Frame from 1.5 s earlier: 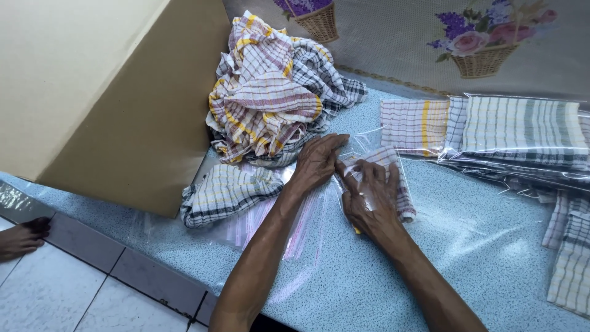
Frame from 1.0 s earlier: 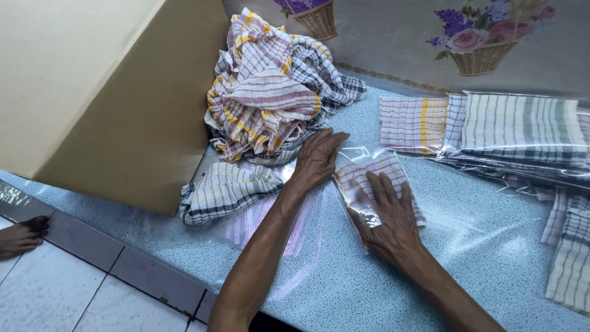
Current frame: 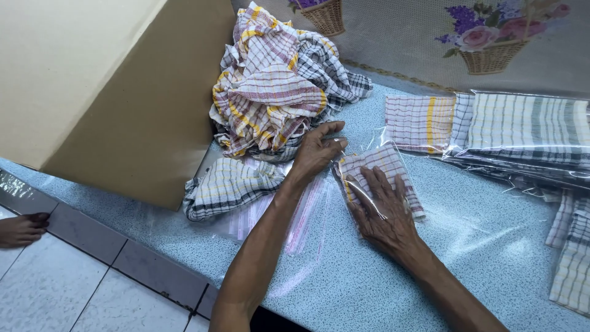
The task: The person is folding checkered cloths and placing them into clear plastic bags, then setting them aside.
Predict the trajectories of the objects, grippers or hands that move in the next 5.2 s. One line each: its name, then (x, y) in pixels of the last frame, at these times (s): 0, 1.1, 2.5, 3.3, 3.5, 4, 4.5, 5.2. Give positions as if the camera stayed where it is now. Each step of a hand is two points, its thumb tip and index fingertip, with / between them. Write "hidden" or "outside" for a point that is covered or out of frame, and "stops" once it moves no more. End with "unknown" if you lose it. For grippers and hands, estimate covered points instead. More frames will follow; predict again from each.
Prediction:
purple and yellow checkered cloth in clear plastic bag: (381, 184) (378, 178) (382, 185) (375, 181) (378, 182) (390, 194) (384, 195) (392, 177)
left hand: (347, 144)/(342, 124) (340, 143)/(351, 134) (343, 144)/(356, 131) (351, 158)/(356, 135) (347, 160)/(351, 135) (355, 179)/(343, 178) (373, 167)/(376, 168) (375, 159)/(384, 145)
right hand: (347, 203)/(346, 179) (352, 193)/(343, 171) (352, 207)/(359, 180) (358, 212)/(357, 182) (374, 219)/(372, 196) (425, 215)/(416, 206) (425, 167)/(457, 129) (449, 161)/(430, 159)

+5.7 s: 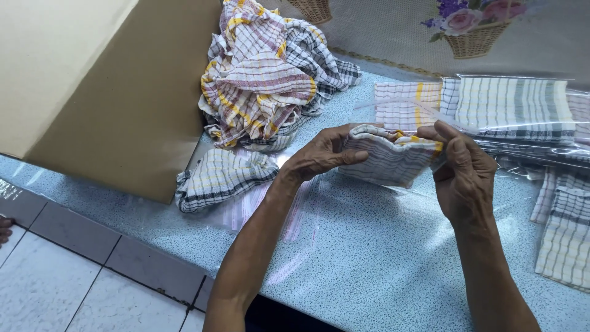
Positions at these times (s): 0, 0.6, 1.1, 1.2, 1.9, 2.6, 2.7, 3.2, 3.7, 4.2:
purple and yellow checkered cloth in clear plastic bag: (391, 155) (377, 164) (382, 144) (376, 140) (373, 149) (364, 150) (365, 150) (362, 167) (374, 176) (377, 189)
left hand: (365, 155)/(380, 135) (361, 140)/(364, 122) (342, 124)/(331, 100) (335, 119)/(333, 101) (335, 130)/(337, 113) (336, 130)/(327, 98) (340, 134)/(330, 95) (341, 148)/(345, 113) (357, 161)/(369, 139) (361, 162)/(372, 153)
right hand: (455, 142)/(437, 126) (425, 144)/(420, 134) (431, 156)/(435, 156) (423, 153)/(421, 151) (410, 156)/(429, 144) (407, 158)/(420, 155) (408, 158)/(413, 159) (397, 187)/(395, 170) (392, 207)/(388, 205) (376, 221)/(364, 207)

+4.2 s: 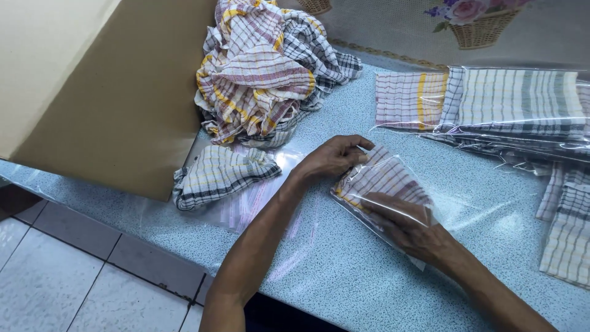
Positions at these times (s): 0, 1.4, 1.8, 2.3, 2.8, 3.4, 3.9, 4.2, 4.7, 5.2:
purple and yellow checkered cloth in clear plastic bag: (380, 187) (376, 193) (373, 192) (373, 192) (374, 191) (374, 190) (378, 193) (379, 192) (388, 196) (395, 195)
left hand: (363, 159)/(375, 150) (372, 159)/(385, 142) (339, 157)/(350, 146) (339, 160)/(349, 152) (342, 159)/(347, 152) (344, 161)/(348, 157) (338, 159)/(353, 151) (337, 158)/(352, 150) (389, 163)/(404, 144) (410, 193)/(418, 162)
right hand: (378, 221)/(366, 206) (358, 206)/(352, 185) (354, 206)/(344, 181) (343, 206)/(331, 176) (342, 205)/(337, 178) (345, 196)/(341, 174) (351, 203)/(348, 178) (365, 240)/(358, 215) (382, 248)/(396, 209) (439, 245)/(446, 221)

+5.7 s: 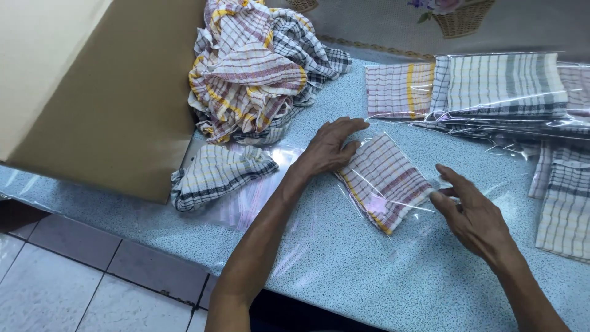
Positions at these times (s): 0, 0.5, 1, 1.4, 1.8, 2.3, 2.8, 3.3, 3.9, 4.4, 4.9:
purple and yellow checkered cloth in clear plastic bag: (383, 183) (367, 165) (356, 146) (362, 145) (370, 150) (488, 92) (428, 79) (422, 76) outside (528, 76) (528, 76)
left hand: (356, 145)/(368, 125) (353, 141)/(347, 139) (340, 136)/(339, 110) (338, 116)/(336, 113) (341, 123)/(338, 120) (338, 120)/(339, 114) (345, 123)/(345, 117) (346, 125)/(346, 118) (346, 125)/(349, 120) (330, 102)/(340, 109) (355, 128)/(357, 118)
right hand: (437, 193)/(439, 165) (418, 130)/(453, 89) (384, 137)/(386, 133) (376, 148)/(375, 152) (382, 145)/(379, 146) (489, 116)/(488, 104) (432, 104)/(433, 104) (426, 107)/(425, 109) outside (402, 146)/(401, 143) (285, 216)/(282, 201)

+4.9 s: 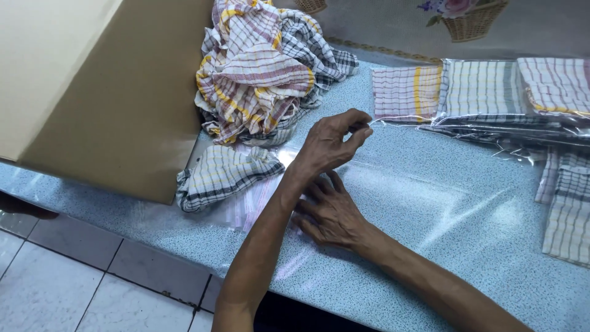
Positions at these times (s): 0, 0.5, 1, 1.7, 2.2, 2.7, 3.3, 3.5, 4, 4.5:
black and white checkered cloth: (315, 50) (315, 50) (315, 50) (315, 50) (308, 51) (330, 118) (373, 196) (378, 194) (369, 184) (391, 200)
white checkered cloth with dark green stripes: (224, 176) (224, 176) (236, 173) (232, 179) stops
crumpled purple and yellow checkered cloth: (265, 70) (265, 70) (265, 70) (265, 70) (265, 70) (265, 81) (270, 100) stops
left hand: (368, 131)/(370, 122) (364, 118)/(373, 114) (365, 116)/(372, 113) (300, 102)/(307, 94) (302, 96)/(319, 89) (320, 99)/(304, 98) (378, 164)/(376, 139) (372, 153)/(380, 150) (328, 142)/(326, 130) (392, 161)/(396, 157)
right hand: (295, 219)/(291, 204) (297, 174)/(301, 151) (301, 147)/(303, 136) (310, 86)/(323, 53) (309, 80)/(309, 49) (319, 164)/(322, 152) (433, 189)/(422, 183) (434, 188)/(423, 194) (401, 199)/(398, 190) (445, 185)/(455, 150)

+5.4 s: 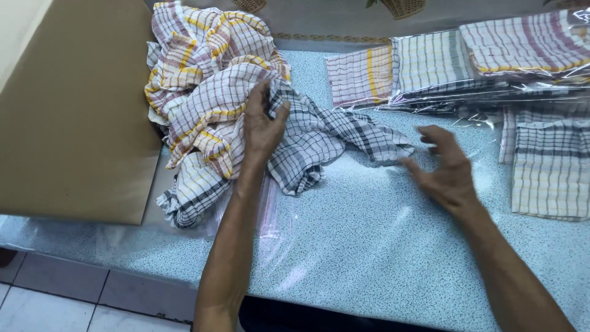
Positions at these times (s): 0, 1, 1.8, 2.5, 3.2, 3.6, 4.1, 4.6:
black and white checkered cloth: (318, 136) (345, 160) (351, 147) (364, 157) (349, 156) (356, 165) (367, 159) (352, 187)
left hand: (287, 105)/(270, 79) (299, 104)/(308, 110) (321, 128)/(318, 118) (359, 216)/(355, 215) (309, 139)/(309, 122) (338, 167)/(336, 127) (318, 135)/(317, 122) (290, 120)/(292, 102)
right hand: (405, 159)/(419, 127) (403, 207)/(406, 211) (356, 219)/(367, 213) (401, 161)/(416, 148) (372, 221)/(384, 223) (387, 173)/(390, 146) (336, 257)/(342, 248) (336, 249)/(337, 237)

